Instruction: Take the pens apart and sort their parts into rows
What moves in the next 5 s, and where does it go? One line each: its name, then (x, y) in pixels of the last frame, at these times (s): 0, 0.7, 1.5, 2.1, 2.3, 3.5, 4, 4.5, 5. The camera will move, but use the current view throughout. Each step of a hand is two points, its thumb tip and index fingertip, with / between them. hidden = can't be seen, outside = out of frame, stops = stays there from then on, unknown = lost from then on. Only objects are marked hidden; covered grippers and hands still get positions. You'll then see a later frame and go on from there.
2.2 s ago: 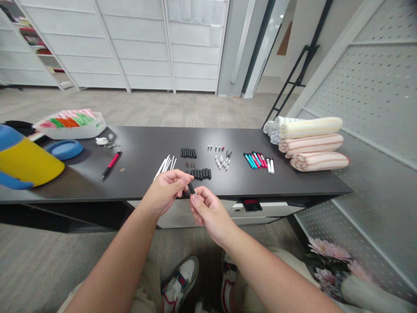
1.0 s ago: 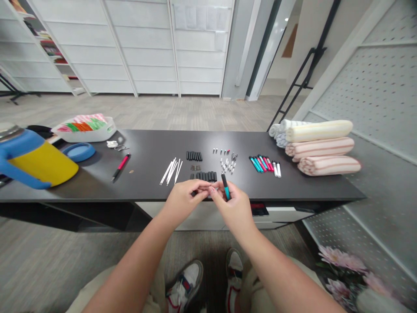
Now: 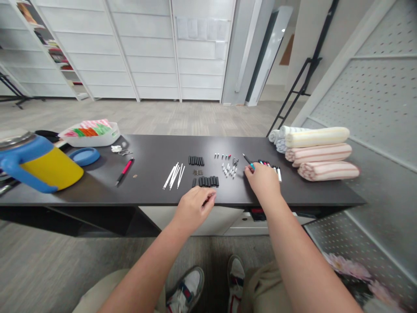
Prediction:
teal and black pen: (250, 164) (247, 160) hidden hidden hidden (209, 189) (208, 189) (207, 189) (211, 192)
black rubber grip sleeve: (246, 159) (245, 155) hidden hidden hidden hidden hidden hidden (209, 190)
left hand: (213, 197)/(216, 195) (214, 197)/(217, 197) (205, 185)/(206, 179) (206, 186)/(206, 183) (204, 184)/(203, 183) (212, 193)/(215, 187) (209, 193)/(211, 188) stops
right hand: (248, 168)/(251, 173) (243, 167)/(243, 165) unknown

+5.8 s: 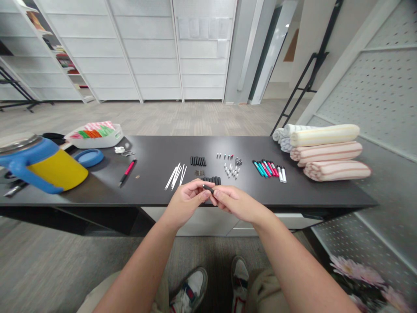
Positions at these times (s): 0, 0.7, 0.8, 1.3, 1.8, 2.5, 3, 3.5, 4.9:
teal and black pen: (212, 190) (208, 188) (208, 187) (205, 188) (204, 188) (206, 202) (206, 189) (198, 193) (188, 200)
black rubber grip sleeve: (208, 188) (204, 186) (203, 185) hidden hidden (200, 189) (203, 181) (191, 181) (178, 181)
left hand: (211, 193)/(214, 187) (209, 190)/(212, 189) (209, 187)/(211, 188) (202, 182)/(202, 182) (203, 182)/(203, 187) (202, 188)/(207, 186) (209, 184)/(208, 182) (199, 181)/(199, 181) (172, 170)/(173, 172)
right hand: (213, 191)/(217, 206) (209, 192)/(210, 204) (209, 190)/(208, 203) (201, 191)/(200, 199) (201, 192)/(201, 203) (205, 195)/(207, 209) (204, 193)/(200, 200) (195, 198)/(188, 193) (186, 208)/(184, 226)

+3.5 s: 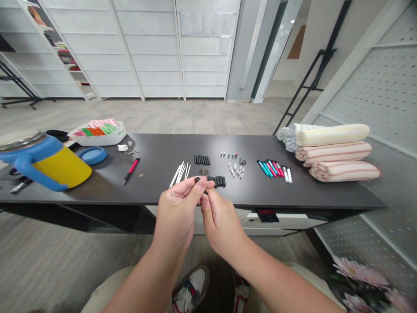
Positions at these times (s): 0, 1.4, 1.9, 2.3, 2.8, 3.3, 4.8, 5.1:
teal and black pen: (205, 193) (194, 199) (198, 201) (228, 178) (234, 177) (228, 176) (215, 195) (216, 198)
black rubber grip sleeve: (197, 180) (184, 181) (166, 173) (178, 177) (190, 180) (200, 183) hidden hidden
left hand: (205, 181)/(205, 180) (179, 169)/(179, 171) (167, 167)/(166, 169) (188, 173)/(184, 173) (199, 179)/(197, 181) (201, 184)/(201, 184) (211, 181)/(212, 182) (212, 182)/(213, 181)
right hand: (202, 197)/(194, 192) (193, 208)/(190, 226) (199, 208)/(195, 222) (225, 185)/(221, 196) (234, 181)/(234, 187) (230, 181)/(231, 186) (216, 189)/(211, 202) (215, 189)/(210, 200)

